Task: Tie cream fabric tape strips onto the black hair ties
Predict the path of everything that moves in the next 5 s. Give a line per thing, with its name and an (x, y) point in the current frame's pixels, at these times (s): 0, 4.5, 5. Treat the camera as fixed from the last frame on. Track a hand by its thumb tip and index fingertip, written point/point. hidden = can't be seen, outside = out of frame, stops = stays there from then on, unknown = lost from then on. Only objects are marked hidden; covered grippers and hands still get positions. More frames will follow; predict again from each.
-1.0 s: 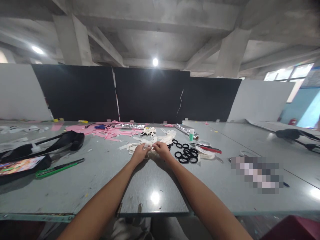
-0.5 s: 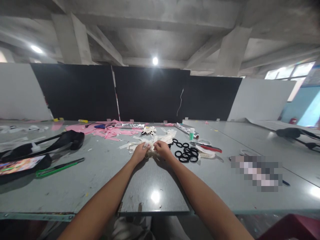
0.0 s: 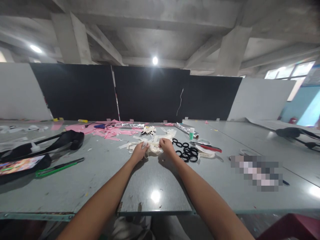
cream fabric tape strip: (154, 146) (176, 115) (153, 127)
left hand: (149, 145)/(149, 147) (179, 121)/(173, 128) (155, 127)/(151, 134)
right hand: (161, 140)/(160, 146) (234, 193)/(226, 179) (148, 137)/(147, 133)

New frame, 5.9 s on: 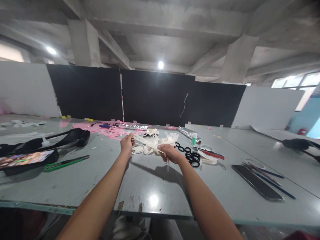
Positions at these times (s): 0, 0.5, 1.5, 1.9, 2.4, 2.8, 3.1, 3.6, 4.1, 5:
cream fabric tape strip: (146, 143) (147, 157) (159, 145) (156, 149) (156, 146) (156, 145) (156, 146) (154, 145) (153, 149) (154, 146)
left hand: (133, 133)/(133, 137) (124, 134)/(123, 133) (157, 148)/(154, 151) (156, 147)/(153, 152) (151, 143)/(146, 150) (151, 140)/(146, 148) (148, 137)/(150, 141) (149, 137)/(149, 144) (149, 139)/(148, 142) (146, 139)/(145, 142)
right hand: (158, 147)/(161, 153) (161, 153)/(164, 156) (167, 138)/(165, 140) (156, 145)/(160, 153) (163, 141)/(163, 148) (166, 138)/(162, 144) (165, 137)/(160, 141) (159, 140)/(159, 145) (157, 142)/(155, 143) (161, 139)/(159, 144)

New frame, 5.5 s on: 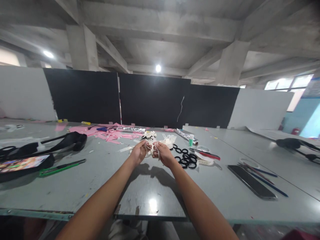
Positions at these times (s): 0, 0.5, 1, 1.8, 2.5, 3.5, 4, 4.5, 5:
left hand: (147, 140)/(147, 144) (152, 144)/(152, 144) (156, 151)/(153, 142) (148, 143)/(149, 141) (148, 143)/(148, 140) (152, 151)/(151, 136) (152, 151)/(153, 139) (152, 149)/(151, 141) (151, 148)/(151, 143)
right hand: (155, 144)/(154, 144) (153, 145)/(151, 146) (155, 145)/(154, 145) (160, 140)/(159, 139) (158, 142)/(157, 143) (153, 146)/(150, 147) (154, 148)/(155, 148) (153, 146)/(154, 150) (153, 150)/(152, 152)

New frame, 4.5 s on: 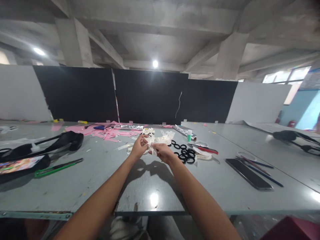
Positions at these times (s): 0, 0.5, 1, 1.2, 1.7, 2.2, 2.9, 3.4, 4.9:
left hand: (149, 146)/(148, 138) (148, 145)/(148, 140) (148, 142)/(149, 142) (150, 142)/(148, 143) (150, 141)/(149, 143) (149, 140)/(148, 142) (145, 139)/(144, 142) (147, 140)/(145, 142) (150, 142)/(147, 143)
right hand: (151, 143)/(152, 147) (150, 147)/(150, 148) (152, 141)/(151, 143) (151, 143)/(150, 144) (154, 143)/(152, 139) (156, 143)/(153, 139) (156, 147)/(152, 145) (154, 143)/(153, 142) (149, 146)/(151, 147)

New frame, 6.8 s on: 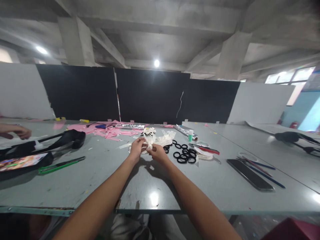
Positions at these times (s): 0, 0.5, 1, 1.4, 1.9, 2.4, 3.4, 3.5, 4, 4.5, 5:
cream fabric tape strip: (149, 144) (148, 143) (145, 143) (150, 143) (154, 147) (155, 145) (151, 147) (152, 146) (157, 143) (154, 143) (150, 143)
left hand: (146, 139)/(145, 140) (145, 139)/(144, 140) (141, 137)/(140, 139) (149, 140)/(147, 142) (156, 146)/(153, 149) (156, 144)/(155, 148) (151, 141)/(152, 146) (153, 144)/(153, 146) (153, 145)/(153, 144) (152, 143)/(150, 142) (148, 138)/(148, 138)
right hand: (147, 150)/(149, 152) (147, 150)/(149, 152) (147, 147)/(148, 153) (149, 146)/(151, 143) (155, 143)/(156, 145) (157, 141)/(158, 144) (153, 146)/(154, 150) (154, 145)/(156, 149) (162, 139)/(163, 135) (158, 140)/(157, 142) (156, 140)/(154, 141)

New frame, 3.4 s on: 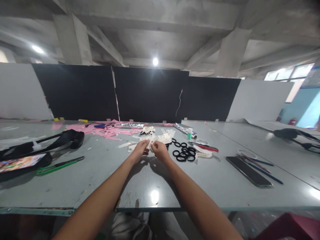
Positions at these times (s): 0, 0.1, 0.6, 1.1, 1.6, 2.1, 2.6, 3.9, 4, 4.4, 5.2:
left hand: (150, 140)/(151, 145) (152, 142)/(152, 145) (152, 143)/(152, 143) (151, 142)/(149, 140) (147, 137)/(147, 137) (148, 137)/(145, 136) (150, 139)/(147, 136) (149, 143)/(146, 136) (150, 143)/(147, 136) (148, 141)/(147, 138) (149, 141)/(147, 139)
right hand: (152, 144)/(154, 149) (153, 143)/(155, 148) (161, 138)/(162, 133) (158, 139)/(157, 141) (155, 139)/(153, 139) (151, 141)/(151, 143) (151, 143)/(151, 145) (150, 145)/(150, 148) (150, 144)/(150, 147) (150, 144)/(149, 146) (151, 143)/(150, 142)

